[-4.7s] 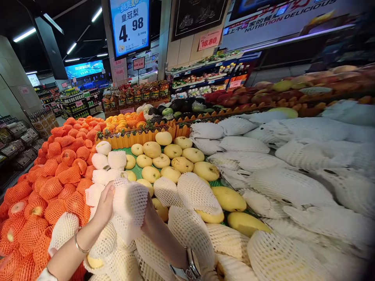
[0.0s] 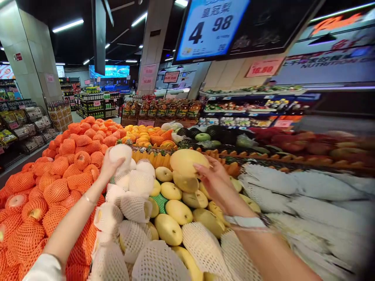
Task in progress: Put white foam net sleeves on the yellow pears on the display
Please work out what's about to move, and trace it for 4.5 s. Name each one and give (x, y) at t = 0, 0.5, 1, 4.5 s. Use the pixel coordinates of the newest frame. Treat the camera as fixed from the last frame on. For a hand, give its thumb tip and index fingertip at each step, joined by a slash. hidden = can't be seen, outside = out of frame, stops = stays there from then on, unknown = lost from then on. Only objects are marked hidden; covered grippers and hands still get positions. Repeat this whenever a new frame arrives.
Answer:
pear in white foam net sleeve: (121, 157) (143, 163) (140, 169) (140, 169)
yellow pear: (189, 163) (191, 209) (194, 274) hidden
white foam net sleeve: (159, 264) (159, 264) (159, 264) outside
left hand: (123, 159)/(114, 147) (147, 157)/(145, 150) (129, 227)/(140, 210) unknown

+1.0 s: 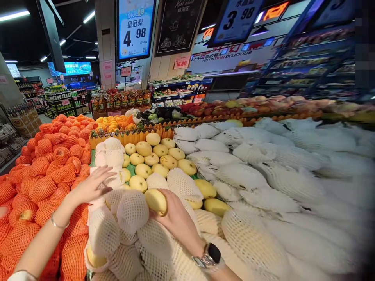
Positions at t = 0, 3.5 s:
white foam net sleeve: (132, 211) (170, 257)
right hand: (155, 207)/(158, 190) (175, 235)/(170, 234)

